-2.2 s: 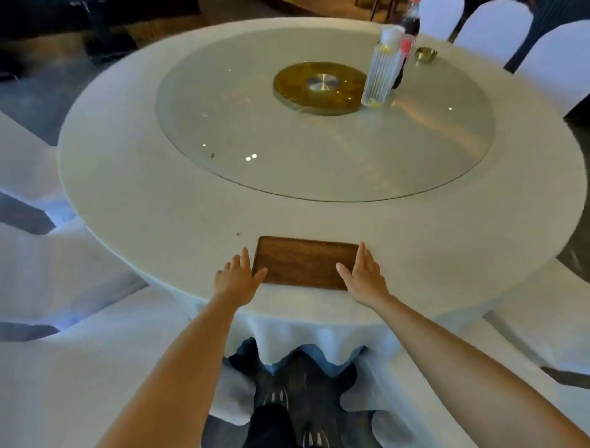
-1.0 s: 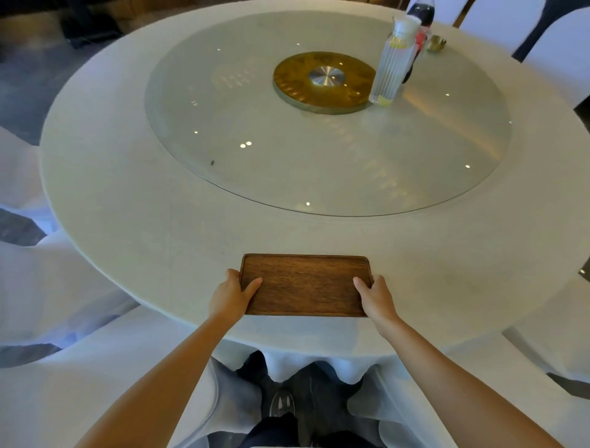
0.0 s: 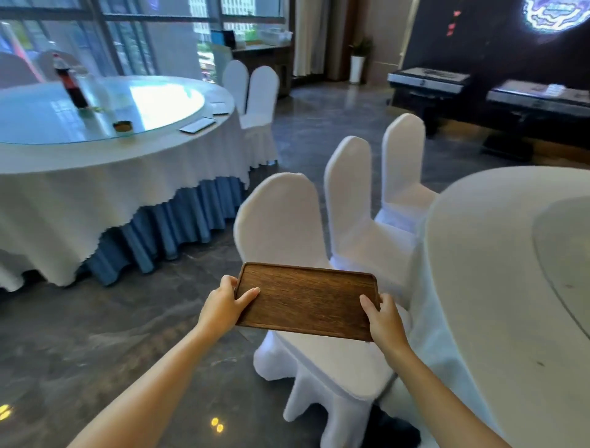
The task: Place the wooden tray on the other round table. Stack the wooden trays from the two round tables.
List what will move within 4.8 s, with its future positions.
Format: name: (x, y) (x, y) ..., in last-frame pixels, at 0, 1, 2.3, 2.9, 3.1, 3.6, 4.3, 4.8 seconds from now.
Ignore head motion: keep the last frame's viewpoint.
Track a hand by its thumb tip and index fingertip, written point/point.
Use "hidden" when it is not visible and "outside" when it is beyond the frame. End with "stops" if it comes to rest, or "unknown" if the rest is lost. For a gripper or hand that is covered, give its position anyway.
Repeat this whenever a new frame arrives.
dark wooden tray: (308, 300) (154, 169) (206, 116) (199, 121) stops
left hand: (256, 285)/(239, 285) (123, 167)/(112, 171) (190, 119)/(185, 122) (182, 130)/(183, 132) (181, 132)/(183, 133) (181, 131)/(183, 136) (185, 117)/(182, 120) (211, 113)/(214, 116)
right hand: (364, 293)/(366, 298) (187, 160)/(191, 164) (225, 110)/(224, 114) (211, 115)/(210, 119) (210, 117)/(212, 121) (210, 119)/(213, 121) (211, 105)/(212, 109) (220, 99)/(220, 102)

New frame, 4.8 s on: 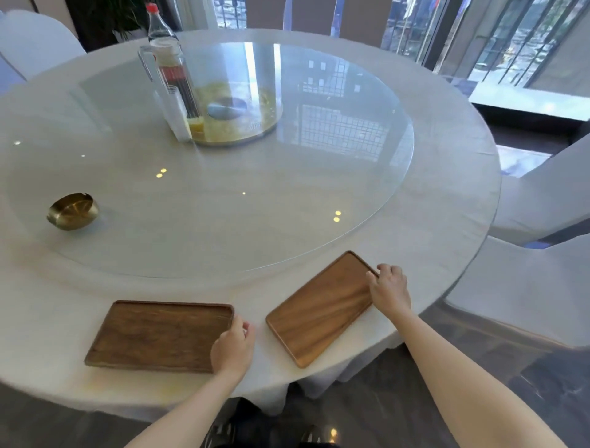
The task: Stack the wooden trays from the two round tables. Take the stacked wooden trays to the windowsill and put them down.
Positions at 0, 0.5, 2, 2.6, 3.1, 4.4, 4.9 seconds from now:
light brown wooden tray: (324, 307) (323, 307) (172, 332) (171, 333) (176, 333) (541, 363) outside
left hand: (249, 320)/(247, 332) (285, 324)/(274, 330) (107, 312)/(104, 321) (106, 314)/(107, 318) (126, 319)/(116, 319) (505, 326)/(451, 299) outside
right hand: (371, 271)/(379, 267) (373, 271)/(380, 277) (230, 318)/(232, 340) (229, 321)/(226, 344) (219, 323)/(234, 333) outside outside

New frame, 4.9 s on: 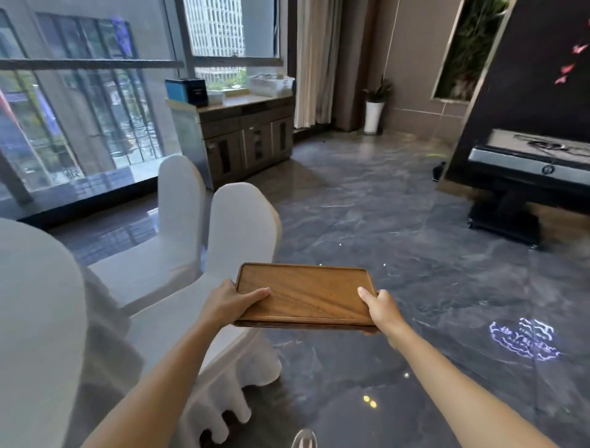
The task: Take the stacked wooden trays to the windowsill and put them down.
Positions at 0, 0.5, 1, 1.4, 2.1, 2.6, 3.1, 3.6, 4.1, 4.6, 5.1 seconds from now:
light brown wooden tray: (305, 295) (337, 188) (347, 149) (326, 134) (292, 115) (274, 105) (257, 98) (251, 96) (243, 94) (233, 97) (229, 98)
left hand: (269, 286)/(245, 294) (314, 181)/(299, 190) (329, 145)/(321, 152) (312, 130)/(304, 138) (281, 112)/(277, 117) (265, 103)/(261, 106) (249, 96)/(246, 100) (244, 94)/(241, 98) (237, 92)/(234, 96) (227, 95)/(224, 99) (224, 97)/(221, 101)
right hand: (357, 286)/(364, 300) (371, 182)/(374, 192) (371, 141)/(373, 148) (344, 128)/(347, 134) (304, 112)/(307, 115) (284, 102)/(286, 105) (266, 95)/(268, 98) (258, 94)/(260, 97) (249, 92)/(251, 96) (239, 95)/(241, 98) (235, 95)/(237, 99)

